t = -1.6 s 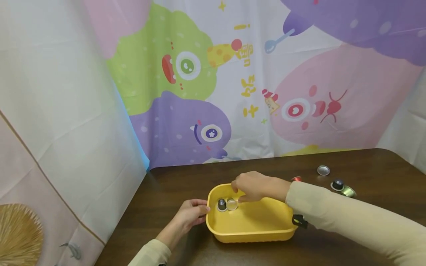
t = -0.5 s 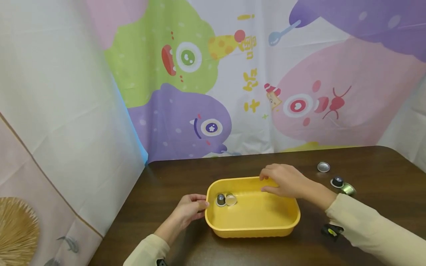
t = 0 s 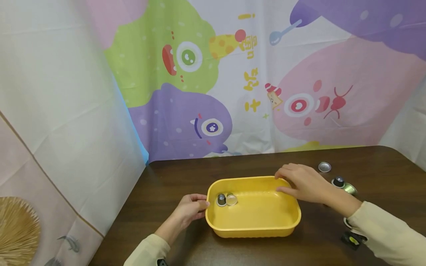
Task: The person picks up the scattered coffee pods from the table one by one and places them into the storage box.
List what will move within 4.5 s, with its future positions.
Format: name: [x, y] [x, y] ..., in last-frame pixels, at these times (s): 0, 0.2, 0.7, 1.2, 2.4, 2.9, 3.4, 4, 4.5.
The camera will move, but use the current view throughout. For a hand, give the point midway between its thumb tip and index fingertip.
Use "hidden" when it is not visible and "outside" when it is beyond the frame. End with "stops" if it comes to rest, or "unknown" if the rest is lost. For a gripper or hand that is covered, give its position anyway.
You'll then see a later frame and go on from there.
black coffee pod: [348, 222] [348, 222] [348, 222] [348, 222] [348, 222] [348, 222] [350, 219] [351, 219] [338, 214]
right hand: [271, 183] [279, 185] [297, 190] [308, 196] [328, 205] [333, 213] [335, 217] [336, 218] [326, 213]

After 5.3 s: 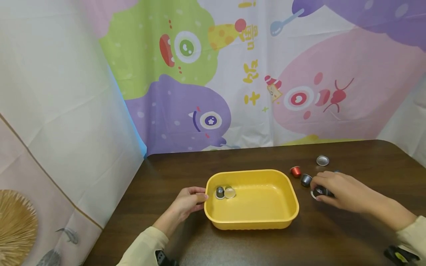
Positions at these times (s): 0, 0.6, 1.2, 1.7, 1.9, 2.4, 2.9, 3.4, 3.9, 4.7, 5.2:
black coffee pod: [318, 192] [305, 183] [283, 178] [267, 178] [262, 178] [255, 176] [247, 178] [239, 183] [234, 191] [225, 200] [224, 202]
right hand: [306, 192] [294, 185] [274, 180] [260, 180] [255, 179] [250, 177] [241, 177] [236, 183] [230, 191] [223, 198] [221, 200]

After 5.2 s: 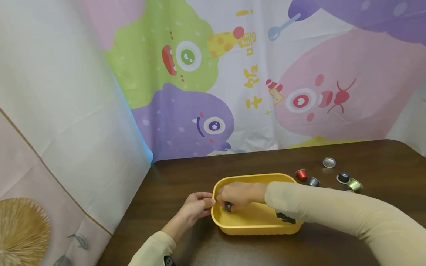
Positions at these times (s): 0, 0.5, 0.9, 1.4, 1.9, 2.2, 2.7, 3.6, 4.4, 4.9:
right hand: [225, 204] [226, 200] [230, 195] [233, 185] [244, 182] [254, 180] [269, 178] [295, 180] [314, 187] [319, 193]

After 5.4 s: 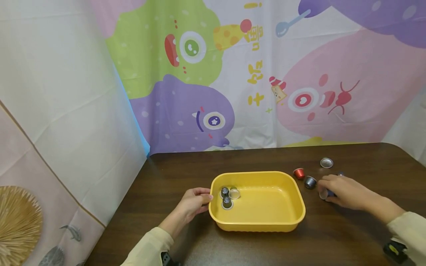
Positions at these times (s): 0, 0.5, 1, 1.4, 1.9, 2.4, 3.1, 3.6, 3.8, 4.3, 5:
blue coffee pod: [326, 193] [323, 193] [320, 191] [317, 188] [314, 186] [310, 182] [303, 176] [298, 171] [295, 169] [291, 167] [282, 170]
right hand: [315, 194] [312, 194] [309, 191] [307, 190] [304, 188] [299, 184] [292, 178] [288, 173] [285, 171] [281, 171] [274, 171]

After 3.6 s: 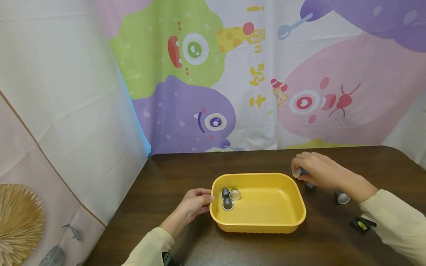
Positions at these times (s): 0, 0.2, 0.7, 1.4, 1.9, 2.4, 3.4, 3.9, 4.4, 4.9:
blue coffee pod: [300, 172] [296, 170] [292, 169] [282, 171] [276, 174] [265, 177] [253, 187] [243, 193] [238, 199] [236, 201]
right hand: [289, 174] [286, 172] [282, 172] [275, 172] [268, 176] [258, 178] [248, 185] [240, 191] [237, 197] [234, 200]

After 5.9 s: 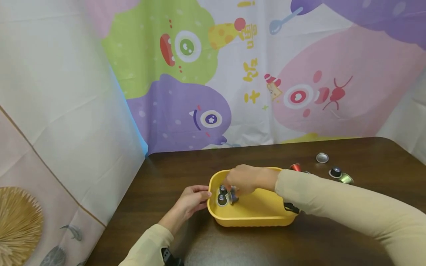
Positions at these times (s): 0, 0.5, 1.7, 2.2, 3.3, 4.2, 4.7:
right hand: [231, 190] [238, 184] [264, 169] [275, 166] [296, 174] [296, 178] [296, 178]

